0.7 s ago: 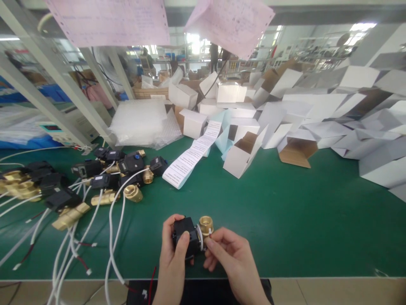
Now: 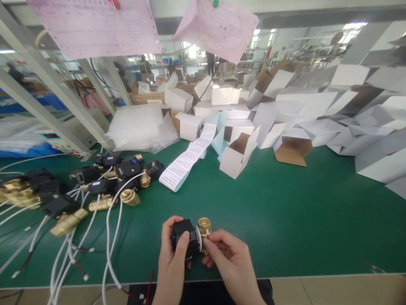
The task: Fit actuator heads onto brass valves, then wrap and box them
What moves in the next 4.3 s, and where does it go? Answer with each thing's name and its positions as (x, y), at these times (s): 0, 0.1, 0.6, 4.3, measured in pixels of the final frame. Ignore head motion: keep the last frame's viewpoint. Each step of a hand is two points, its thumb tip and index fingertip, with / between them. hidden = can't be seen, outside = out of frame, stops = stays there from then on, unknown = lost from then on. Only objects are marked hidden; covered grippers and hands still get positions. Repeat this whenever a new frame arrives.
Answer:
brass valve with black actuator head: (192, 237) (192, 237) (194, 239) (247, 220)
left hand: (184, 227)/(179, 222) (184, 227)/(180, 222) (187, 225)/(184, 222) (196, 231)/(196, 239)
right hand: (204, 238)/(203, 248) (204, 239)/(203, 248) (211, 238)/(210, 232) (257, 234)/(260, 220)

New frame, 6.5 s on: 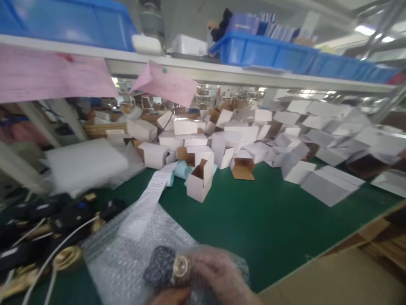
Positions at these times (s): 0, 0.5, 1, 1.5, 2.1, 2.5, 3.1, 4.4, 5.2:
brass valve with black actuator head: (168, 268) (170, 270) (183, 265) (197, 262) (262, 240) (241, 240) (204, 239) hidden hidden
small white cardboard box: (200, 180) (200, 180) (200, 180) (200, 180) (205, 186) (210, 220) (205, 234) (199, 236) (196, 245)
bubble wrap bag: (193, 271) (192, 277) (199, 261) (196, 259) (259, 242) (238, 240) (204, 238) hidden hidden
right hand: (190, 261)/(187, 269) (205, 285)/(203, 298) (205, 252)/(207, 262) (218, 255)/(202, 232) (256, 240)/(254, 229) unknown

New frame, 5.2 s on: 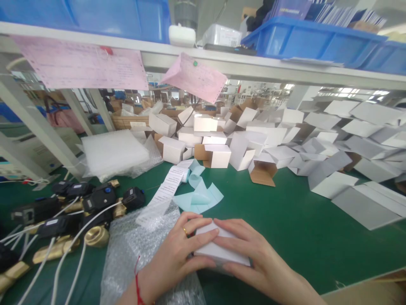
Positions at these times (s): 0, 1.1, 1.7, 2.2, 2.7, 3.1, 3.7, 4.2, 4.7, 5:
brass valve with black actuator head: (96, 230) (96, 230) (96, 230) (98, 237) (99, 245) (161, 270) (172, 272) (180, 273) (178, 267) (178, 266)
small white cardboard box: (219, 246) (335, 213) (329, 211) stops
small bunch of bubble wrap bags: (141, 254) (141, 254) (160, 256) (198, 236) (216, 221) stops
right hand: (224, 258)/(211, 244) (343, 217)/(343, 204) (274, 239)/(270, 217) (207, 264)/(200, 245) (199, 268)/(189, 258) (176, 297)/(170, 266) (183, 292)/(179, 286) (185, 293)/(180, 266) (183, 286)/(190, 255) (184, 286)/(190, 253)

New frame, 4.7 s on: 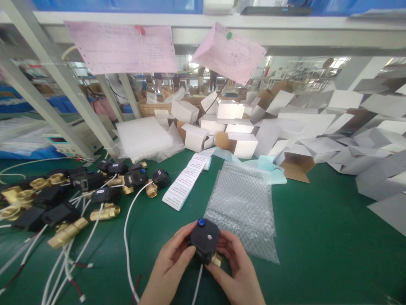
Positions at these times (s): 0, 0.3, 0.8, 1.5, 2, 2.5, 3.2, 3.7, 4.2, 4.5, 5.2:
brass valve with black actuator head: (206, 242) (205, 242) (194, 261) (205, 289) (205, 251) (202, 248) (169, 252) (185, 256) (217, 251) (221, 253) (209, 254)
left hand: (193, 243)/(198, 226) (204, 252)/(194, 226) (202, 268)/(194, 237) outside/(213, 261) (208, 264)/(200, 228) (208, 251)/(199, 228) (166, 250)/(185, 228) (187, 254)/(193, 236) (203, 265)/(197, 227) (201, 267)/(197, 230) (194, 253)/(190, 228)
right hand: (208, 259)/(215, 235) (209, 259)/(213, 232) (206, 281)/(207, 261) (219, 269)/(215, 281) (219, 268)/(211, 272) (220, 268)/(209, 265) (219, 267)/(212, 263) (194, 290)/(193, 265) (223, 261)/(217, 260) (226, 266)/(218, 265) (222, 256)/(208, 253)

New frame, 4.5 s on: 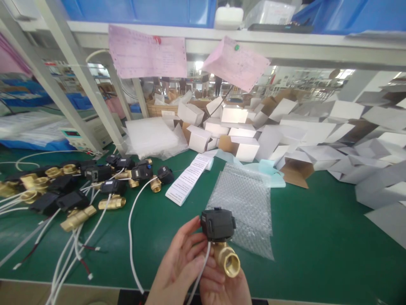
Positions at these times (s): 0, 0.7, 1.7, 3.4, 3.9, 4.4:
brass valve with black actuator head: (220, 239) (209, 240) (190, 252) (171, 264) (189, 249) (196, 251)
left hand: (201, 250)/(199, 220) (195, 238)/(192, 219) (183, 227)/(188, 227) (176, 227)/(198, 241) (190, 243)/(184, 231) (196, 232)/(189, 226)
right hand: (224, 253)/(216, 254) (220, 245)/(207, 243) (212, 251)/(199, 263) unknown

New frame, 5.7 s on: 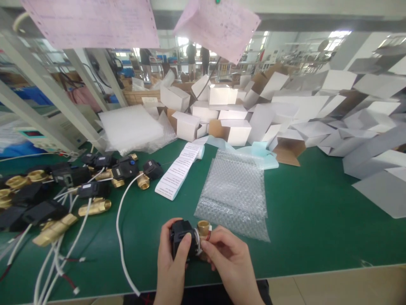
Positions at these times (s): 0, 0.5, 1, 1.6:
brass valve with black actuator head: (190, 240) (190, 239) (190, 241) (203, 245)
right hand: (202, 240)/(205, 254) (200, 242)/(204, 257) (201, 240)/(204, 255) (217, 242)/(211, 244)

